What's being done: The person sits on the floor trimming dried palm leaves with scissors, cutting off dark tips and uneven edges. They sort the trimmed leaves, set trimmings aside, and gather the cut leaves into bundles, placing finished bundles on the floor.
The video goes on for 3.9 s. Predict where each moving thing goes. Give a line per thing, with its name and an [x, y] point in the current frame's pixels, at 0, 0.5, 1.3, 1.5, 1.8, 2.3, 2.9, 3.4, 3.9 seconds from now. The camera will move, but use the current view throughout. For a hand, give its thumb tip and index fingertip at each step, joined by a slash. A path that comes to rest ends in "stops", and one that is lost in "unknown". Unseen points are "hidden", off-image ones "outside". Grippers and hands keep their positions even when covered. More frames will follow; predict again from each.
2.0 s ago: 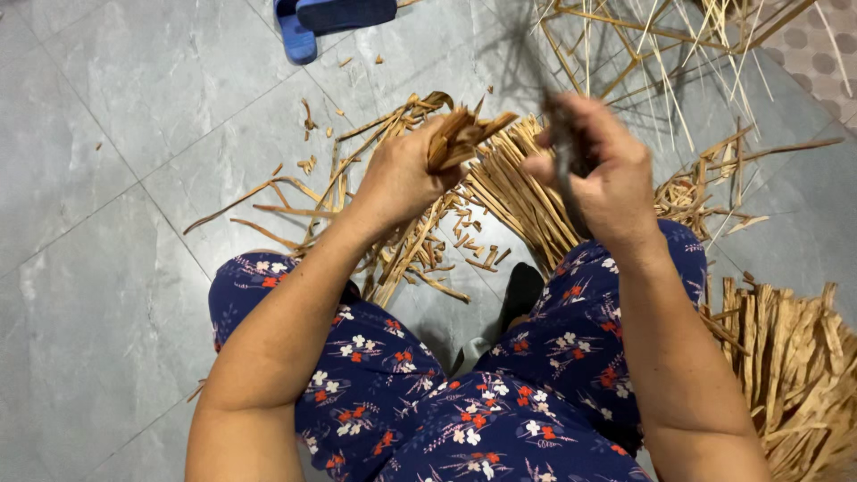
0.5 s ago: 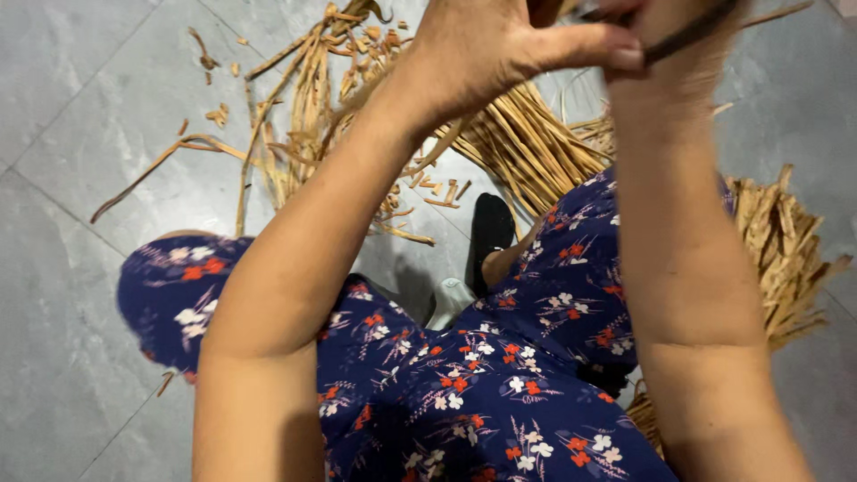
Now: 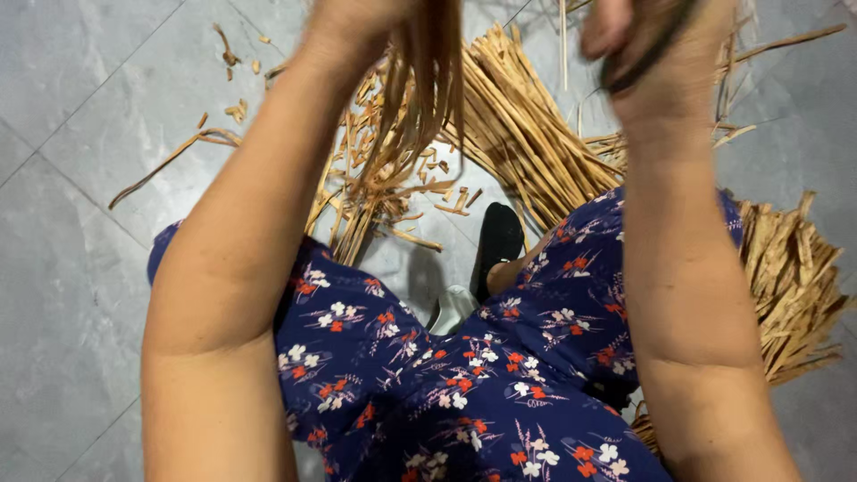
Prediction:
dark metal scissors: [649, 51] [434, 64] [364, 171] [359, 177] [345, 163] [374, 106] [415, 114] [470, 72] [458, 97]
bundle of long dried palm leaves: hidden [384, 28] [276, 190] [276, 200] [366, 129] [334, 165] [323, 126] [230, 121] [79, 147]
right hand: outside [389, 87]/[424, 9] [369, 141]/[356, 124] [364, 148]/[354, 133] [371, 135]/[346, 119] [400, 135]/[379, 69] [420, 171]/[416, 97] [454, 102]/[452, 69] [444, 137]/[444, 96]

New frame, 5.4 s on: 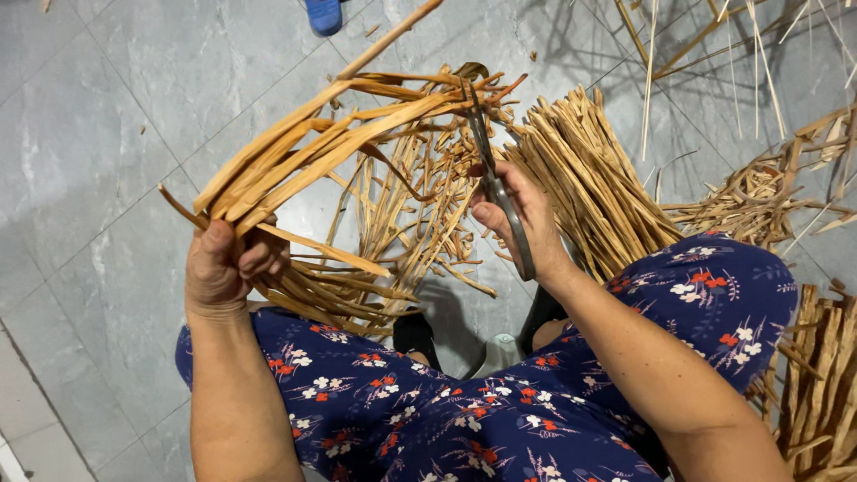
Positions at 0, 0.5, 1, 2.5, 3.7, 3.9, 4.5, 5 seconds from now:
dark metal scissors: [490, 171] [503, 168] [488, 176] [482, 173] [474, 170] [476, 166] [442, 186] [435, 192]
bundle of long dried palm leaves: [241, 214] [222, 208] [225, 233] [206, 240] [226, 235] [218, 222] [235, 209] [261, 196]
left hand: [212, 227]/[264, 212] [196, 225]/[254, 222] [206, 247]/[256, 230] [193, 259]/[229, 217] [202, 255]/[249, 218] [189, 241]/[251, 243] [204, 220]/[266, 231] [227, 202]/[291, 214]
right hand: [472, 207]/[475, 174] [487, 203]/[483, 184] [482, 195]/[467, 176] [477, 185]/[464, 184] [471, 173]/[451, 183] [476, 167]/[458, 186] [436, 200]/[437, 215] [429, 205]/[435, 219]

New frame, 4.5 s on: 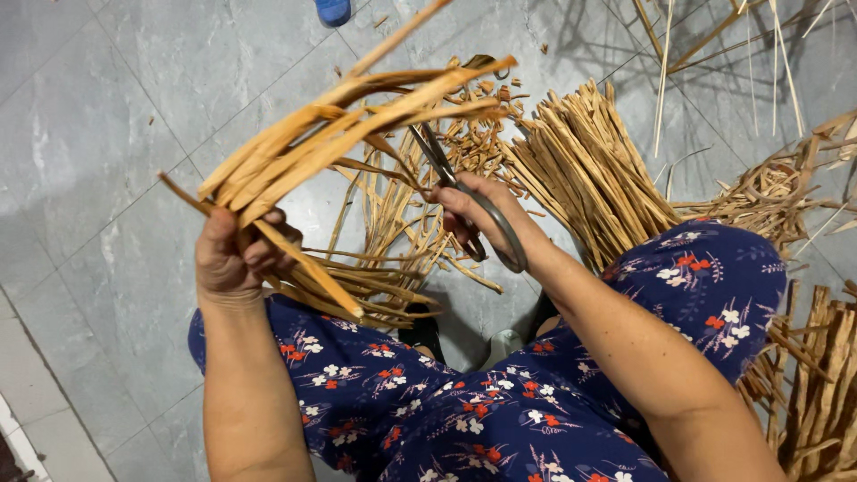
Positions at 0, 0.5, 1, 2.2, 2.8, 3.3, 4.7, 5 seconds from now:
dark metal scissors: [449, 181] [441, 186] [448, 190] [447, 217] [440, 212] [461, 207] [448, 200] [491, 180]
bundle of long dried palm leaves: [241, 201] [267, 189] [291, 180] [215, 170] [220, 179] [208, 180] [393, 116] [474, 79]
left hand: [210, 212]/[272, 223] [233, 194]/[297, 206] [262, 189]/[321, 203] [172, 178]/[248, 187] [179, 190]/[257, 199] [167, 188]/[245, 195] [389, 125]/[412, 138] [461, 136]/[444, 89]
right hand: [442, 195]/[443, 210] [435, 199]/[441, 213] [428, 203]/[439, 215] [443, 219]/[436, 236] [442, 204]/[428, 231] [459, 203]/[444, 227] [406, 243]/[425, 172] [485, 145]/[475, 134]

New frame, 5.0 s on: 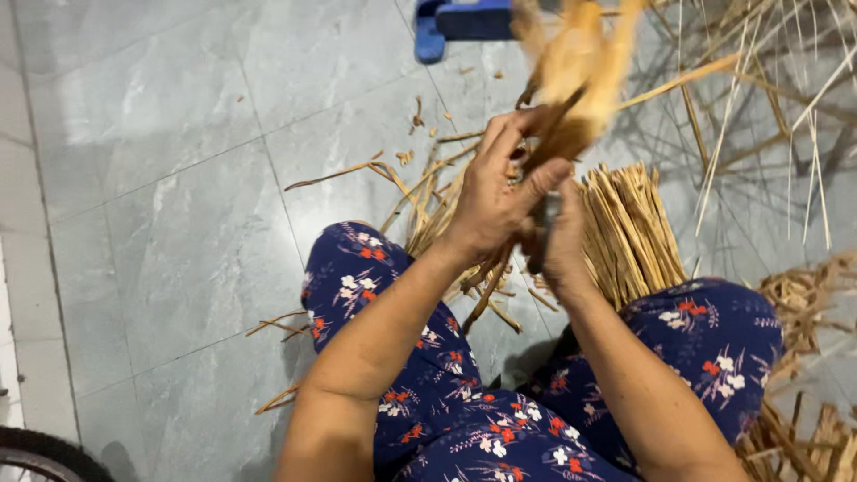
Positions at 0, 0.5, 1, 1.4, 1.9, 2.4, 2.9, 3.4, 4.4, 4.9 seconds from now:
dark metal scissors: [541, 221] [685, 253] [828, 384] outside [674, 374] [724, 372] [785, 371] outside [640, 186] [643, 195]
bundle of long dried palm leaves: [560, 127] [648, 203] [749, 248] [819, 329] [644, 293] [647, 289] [633, 259] [627, 231] hidden hidden
left hand: [553, 165]/[541, 126] [575, 185]/[608, 201] [712, 151]/[721, 137] [827, 272]/[825, 283] [657, 253]/[619, 269] [658, 249]/[623, 275] [656, 235]/[621, 250] [489, 75]/[473, 69] [397, 180]/[388, 172] [418, 207]/[413, 189]
right hand: [546, 188]/[536, 178] [697, 196]/[729, 182] outside outside [710, 334]/[691, 347] [701, 413]/[690, 422] [686, 458]/[693, 459] [819, 392]/outside [634, 222]/[646, 173] [642, 231]/[651, 181]

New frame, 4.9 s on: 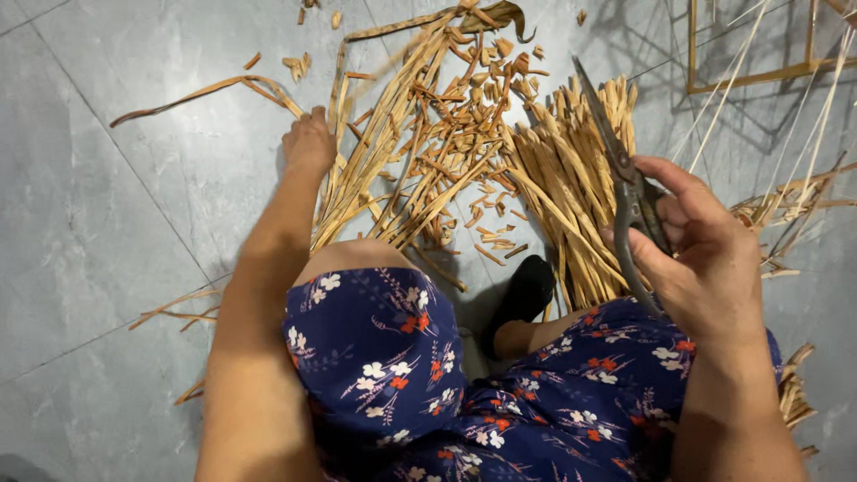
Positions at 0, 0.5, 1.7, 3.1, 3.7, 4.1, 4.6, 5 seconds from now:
dark metal scissors: [625, 181] [602, 173] [577, 172] [580, 198] [569, 189] [585, 183] [586, 203] [579, 201]
bunch of thin dried palm leaves: [371, 147] [356, 156] [350, 170] [347, 176] [346, 178] [298, 217] [283, 157] [321, 172]
left hand: [333, 131]/[323, 104] [331, 164]/[334, 152] [337, 175]/[331, 162] [342, 136]/[340, 138] [372, 169]/[361, 143] [309, 226]/[302, 203] [306, 132]/[307, 129] [363, 160]/[341, 133]
right hand: [618, 231]/[639, 161] [605, 230]/[619, 155] [580, 228]/[595, 158] [549, 239]/[579, 158] [543, 231]/[570, 154] [558, 225]/[581, 152] [562, 245]/[582, 168] [557, 254]/[584, 175]

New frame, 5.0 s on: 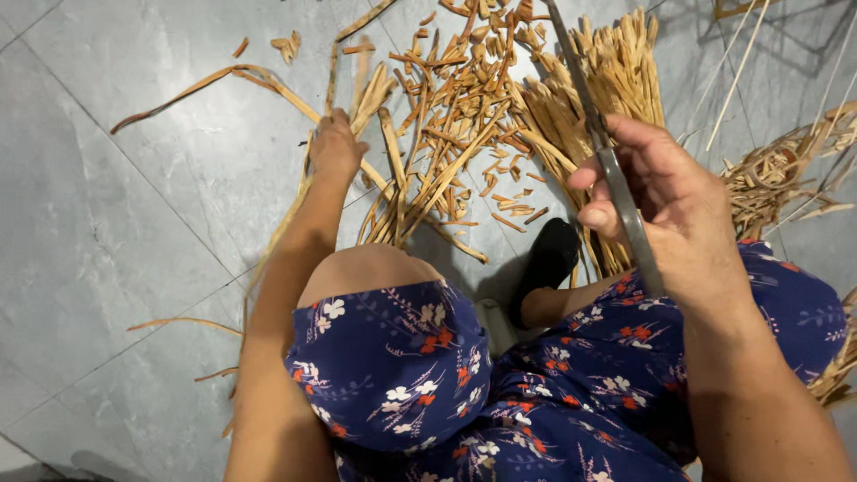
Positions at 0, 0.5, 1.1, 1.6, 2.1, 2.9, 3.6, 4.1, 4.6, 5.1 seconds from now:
dark metal scissors: [604, 150] [585, 146] [561, 119] [559, 100] [549, 153] [627, 121] [632, 179] [737, 177] [695, 173] [674, 174]
bunch of thin dried palm leaves: [328, 154] [375, 176] [337, 159] [338, 161] [350, 157] [370, 188] [304, 172] [334, 192] [350, 202] [373, 220]
left hand: [369, 137]/[344, 111] [412, 167]/[384, 161] [360, 162]/[380, 143] [365, 168]/[371, 180] [384, 142]/[393, 135] [406, 189]/[399, 210] [340, 174]/[326, 156] unknown
right hand: [584, 210]/[607, 121] [569, 218]/[587, 128] [539, 169]/[559, 85] [532, 142]/[542, 62] [524, 202]/[523, 133] [578, 164]/[606, 74] [577, 202]/[592, 126] [701, 188]/[704, 117] [646, 160]/[654, 114] [626, 189]/[640, 121]

